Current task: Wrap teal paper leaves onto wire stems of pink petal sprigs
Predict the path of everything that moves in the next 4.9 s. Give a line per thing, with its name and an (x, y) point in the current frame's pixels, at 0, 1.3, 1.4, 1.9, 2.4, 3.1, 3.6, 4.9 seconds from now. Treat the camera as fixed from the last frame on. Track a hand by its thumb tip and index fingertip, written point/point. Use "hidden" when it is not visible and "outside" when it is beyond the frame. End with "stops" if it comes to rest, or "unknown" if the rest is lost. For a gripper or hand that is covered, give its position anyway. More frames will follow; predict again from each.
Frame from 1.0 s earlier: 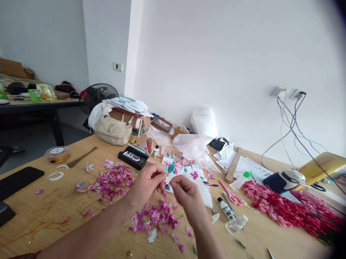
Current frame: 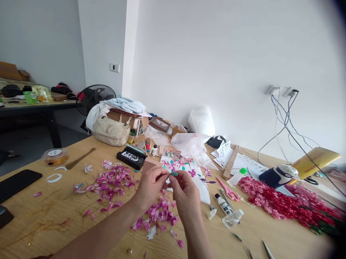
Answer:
teal paper leaf on thin wire stem: (174, 173) (168, 165) (167, 165) (168, 166) (162, 162) (163, 163) (162, 165) (162, 167)
left hand: (170, 174)/(171, 178) (174, 171)/(169, 175) (173, 171)/(169, 174) (173, 172)/(167, 177) (169, 166)/(167, 170) (168, 167)/(165, 172) (170, 169)/(167, 175) (168, 171)/(165, 178)
right hand: (171, 176)/(172, 177) (174, 184)/(169, 184) (168, 186)/(167, 184) (176, 183)/(175, 191) (173, 179)/(172, 189) (169, 186)/(164, 194) (168, 191)/(163, 198) (169, 186)/(166, 190)

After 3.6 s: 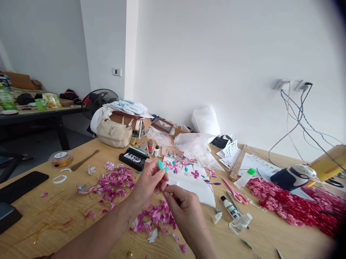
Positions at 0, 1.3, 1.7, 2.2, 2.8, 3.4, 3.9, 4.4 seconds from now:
teal paper leaf on thin wire stem: (161, 165) (161, 168) (163, 170) (165, 170) (170, 181) (169, 179) (173, 177) (175, 183)
left hand: (168, 170)/(165, 175) (167, 171)/(164, 179) (168, 174)/(166, 179) (169, 175)/(167, 182) (173, 187)/(166, 192) (172, 183)/(166, 189) (177, 182)/(174, 190) (179, 188)/(175, 197)
right hand: (167, 192)/(161, 199) (169, 188)/(165, 191) (172, 185)/(170, 191) (169, 188)/(170, 196) (193, 183)/(191, 192) (200, 185)/(200, 192) (182, 196)/(180, 183) (180, 184)/(179, 189)

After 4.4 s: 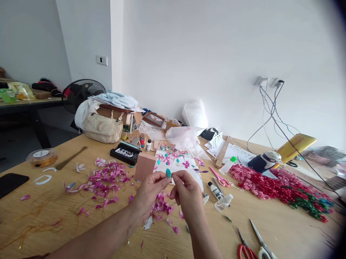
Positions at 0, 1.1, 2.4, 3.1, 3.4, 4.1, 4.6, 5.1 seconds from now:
left hand: (173, 177)/(169, 185) (172, 176)/(171, 183) (178, 185)/(177, 189) (177, 200)/(174, 202) (179, 187)/(174, 189) (172, 177)/(170, 178) (192, 213)/(190, 216) (183, 177)/(180, 180)
right hand: (173, 174)/(173, 178) (175, 171)/(173, 175) (176, 180)/(174, 184) (178, 176)/(176, 184) (188, 175)/(184, 174) (181, 187)/(180, 186) (183, 186)/(184, 192) (206, 191)/(204, 186)

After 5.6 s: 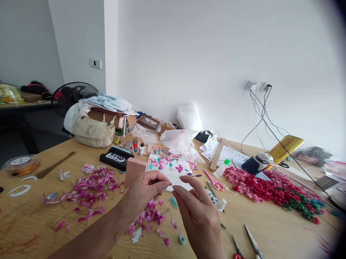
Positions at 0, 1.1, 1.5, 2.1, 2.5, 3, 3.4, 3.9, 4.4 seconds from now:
left hand: (171, 182)/(169, 188) (175, 187)/(175, 192) (175, 187)/(180, 190) (175, 188)/(179, 190) (170, 180)/(170, 182) (173, 184)/(172, 188) (174, 190)/(179, 195) (171, 183)/(170, 186) (175, 186)/(173, 191)
right hand: (181, 192)/(173, 191) (183, 193)/(176, 193) (183, 190)/(180, 194) (179, 184)/(182, 189) (182, 194)/(176, 185) (181, 192)/(171, 193) (179, 190)/(179, 198) (180, 197)/(172, 188) (180, 192)/(172, 198)

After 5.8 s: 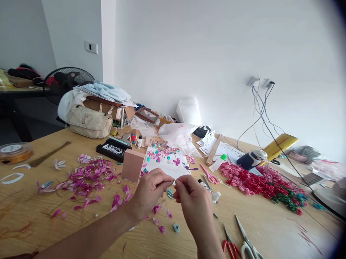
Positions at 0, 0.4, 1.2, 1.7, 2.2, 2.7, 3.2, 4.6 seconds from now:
teal paper leaf on thin wire stem: hidden (172, 187) (173, 202) (175, 196) (171, 192) (167, 188) (164, 185) (164, 187)
left hand: (173, 181)/(177, 184) (178, 187)/(172, 186) (181, 183)/(182, 191) (184, 186)/(181, 196) (181, 189)/(181, 192) (178, 186)/(178, 189) (175, 180)/(171, 183) (175, 181)/(170, 185)
right hand: (178, 180)/(175, 188) (183, 186)/(178, 193) (185, 194)/(181, 204) (185, 189)/(185, 199) (184, 187)/(182, 196) (182, 185)/(179, 192) (193, 188)/(188, 184) (183, 193)/(174, 184)

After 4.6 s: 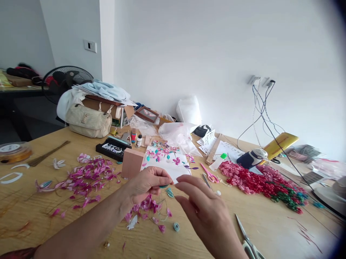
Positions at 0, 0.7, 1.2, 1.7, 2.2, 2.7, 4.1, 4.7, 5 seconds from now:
right hand: (182, 192)/(174, 183) (182, 187)/(176, 194) (193, 182)/(189, 183) (180, 184)/(177, 190) (185, 189)/(178, 193) (189, 186)/(185, 180) (181, 185)/(174, 193) (180, 178)/(178, 187) (178, 179)/(176, 187)

